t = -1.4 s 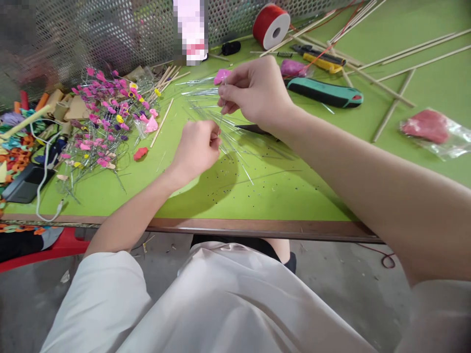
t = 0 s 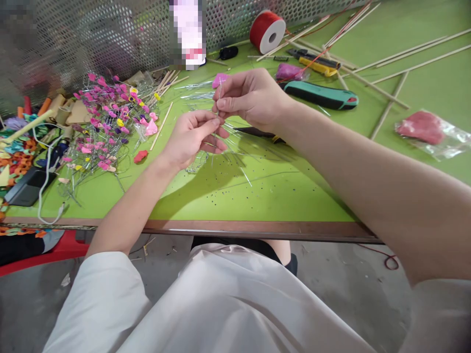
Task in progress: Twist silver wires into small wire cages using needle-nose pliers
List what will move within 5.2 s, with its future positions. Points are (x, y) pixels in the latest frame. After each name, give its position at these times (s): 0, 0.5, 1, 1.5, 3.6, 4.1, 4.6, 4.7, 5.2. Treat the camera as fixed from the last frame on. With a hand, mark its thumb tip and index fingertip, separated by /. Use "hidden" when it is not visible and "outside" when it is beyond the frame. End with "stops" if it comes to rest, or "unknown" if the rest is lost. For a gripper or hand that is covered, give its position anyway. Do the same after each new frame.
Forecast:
thin silver wire: (219, 118) (215, 126) (223, 111) (221, 116) (204, 109) (207, 110) (208, 109) (207, 110) (210, 113)
left hand: (219, 120)/(221, 124) (218, 119)/(222, 123) (221, 120)/(225, 125) (218, 119)/(221, 124) (204, 102)/(208, 117) (207, 108)/(210, 123) (213, 105)/(211, 118) (210, 103)/(211, 118) (213, 107)/(208, 128)
right hand: (207, 110)/(218, 102) (208, 104)/(217, 99) (209, 90)/(223, 90) (209, 91)/(219, 90) (208, 96)/(215, 109) (202, 97)/(215, 104) (202, 96)/(218, 105) (203, 99)/(220, 107) (212, 103)/(226, 104)

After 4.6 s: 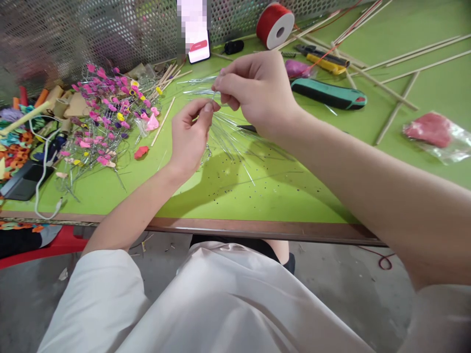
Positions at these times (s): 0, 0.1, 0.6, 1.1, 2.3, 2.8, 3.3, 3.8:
thin silver wire: (212, 104) (211, 105) (215, 108) (216, 105) (221, 104) (223, 101) (220, 107) (218, 100)
left hand: (217, 100)/(216, 113) (214, 98)/(215, 113) (217, 102)/(212, 123) (218, 103)/(220, 117) (222, 112)/(225, 121) (223, 107)/(227, 119) (217, 105)/(226, 121) (218, 101)/(216, 124)
right hand: (207, 90)/(223, 100) (208, 93)/(226, 102) (217, 98)/(232, 99) (211, 95)/(220, 100) (213, 76)/(226, 80) (204, 96)/(224, 82) (198, 101)/(225, 92) (211, 62)/(223, 83)

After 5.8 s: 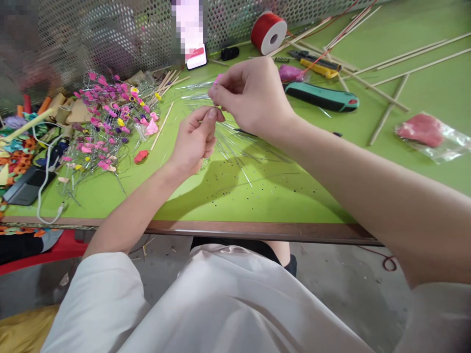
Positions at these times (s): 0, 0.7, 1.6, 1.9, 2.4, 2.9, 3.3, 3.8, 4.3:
left hand: (227, 99)/(219, 122) (216, 104)/(218, 121) (213, 102)/(215, 120) (210, 105)/(213, 121) (216, 109)/(216, 124) (209, 110)/(216, 121) (216, 111)/(222, 116) (212, 110)/(215, 124) (220, 113)/(221, 127)
right hand: (201, 102)/(220, 105) (202, 95)/(221, 91) (201, 88)/(220, 94) (203, 92)/(218, 91) (203, 96)/(219, 94) (203, 98)/(215, 95) (212, 95)/(219, 98) (200, 100)/(212, 103) (213, 96)/(222, 101)

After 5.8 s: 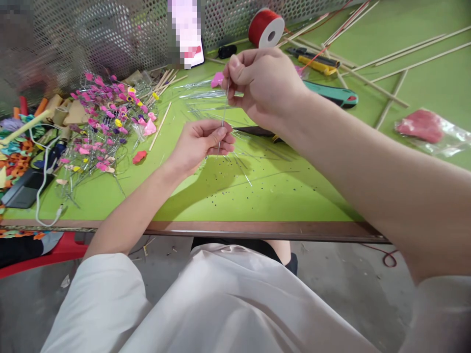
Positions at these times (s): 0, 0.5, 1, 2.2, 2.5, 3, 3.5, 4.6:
thin silver wire: (224, 113) (222, 102) (227, 124) (219, 131) (219, 133) (218, 133) (219, 135) (213, 136)
small silver wire cage: hidden hidden (194, 159) (190, 91) (190, 92) (191, 95) (195, 92) (185, 88)
left hand: (229, 127)/(229, 132) (225, 131)/(228, 131) (191, 163)/(182, 155) (180, 94)/(176, 100) (181, 96)/(177, 103) (200, 115)/(184, 109) (203, 115)/(194, 107) (198, 107)/(181, 100)
right hand: (223, 71)/(233, 77) (219, 71)/(223, 77) (214, 87)/(220, 87) (202, 120)/(213, 111) (205, 121)/(216, 111) (204, 124)/(212, 111) (205, 124)/(211, 109) (198, 126)/(207, 118)

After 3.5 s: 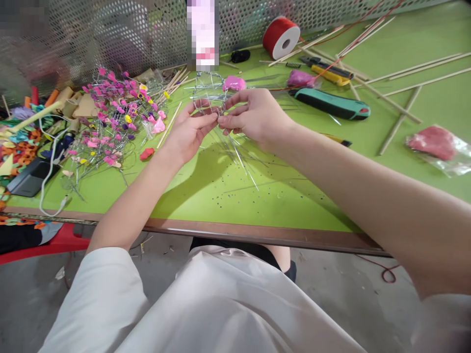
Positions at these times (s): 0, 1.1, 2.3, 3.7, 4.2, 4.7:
thin silver wire: (230, 136) (223, 137) (220, 124) (215, 131) (215, 131) (221, 140)
small silver wire cage: (209, 92) (199, 88) (200, 89) (194, 93) (194, 93) (198, 89)
left hand: (215, 116)/(207, 107) (210, 108)/(195, 99) (215, 111)/(199, 103) (209, 113)/(195, 106) (209, 114)/(195, 106) (214, 110)/(200, 103)
right hand: (215, 125)/(224, 111) (209, 126)/(219, 119) (221, 131)/(218, 138) (224, 137)/(217, 150) (223, 138)/(216, 149) (299, 109)/(305, 112)

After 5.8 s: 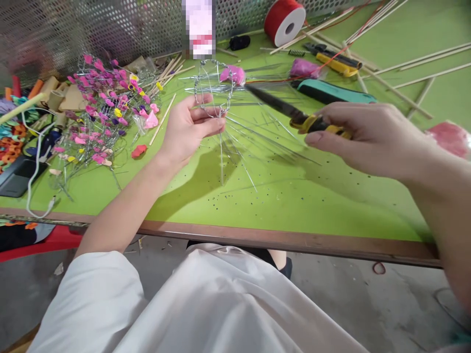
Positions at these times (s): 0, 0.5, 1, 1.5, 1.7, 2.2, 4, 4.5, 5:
thin silver wire: (222, 152) (224, 151) (225, 149) (225, 148) (226, 147) (224, 138) (218, 149) (220, 158) (225, 155)
small silver wire cage: (214, 87) (221, 85) (225, 82) (226, 77) (222, 74) (212, 62) (209, 65) (224, 68) (240, 77)
yellow and black needle-nose pliers: (305, 122) (301, 125) (301, 126) (305, 124) (302, 123) (295, 127) hidden (302, 125) (296, 135)
left hand: (222, 123)/(212, 101) (231, 123)/(218, 99) (233, 123)/(221, 96) (231, 125)/(220, 98) (230, 123)/(218, 98) (225, 112)/(208, 90) (221, 110)/(208, 95) (228, 113)/(220, 98) (240, 122)/(233, 105)
right hand: (294, 135)/(323, 143) (296, 145)/(311, 144) (296, 146)/(308, 141) (297, 143)/(321, 143) (298, 142)/(315, 144) (289, 152)/(306, 155) unknown

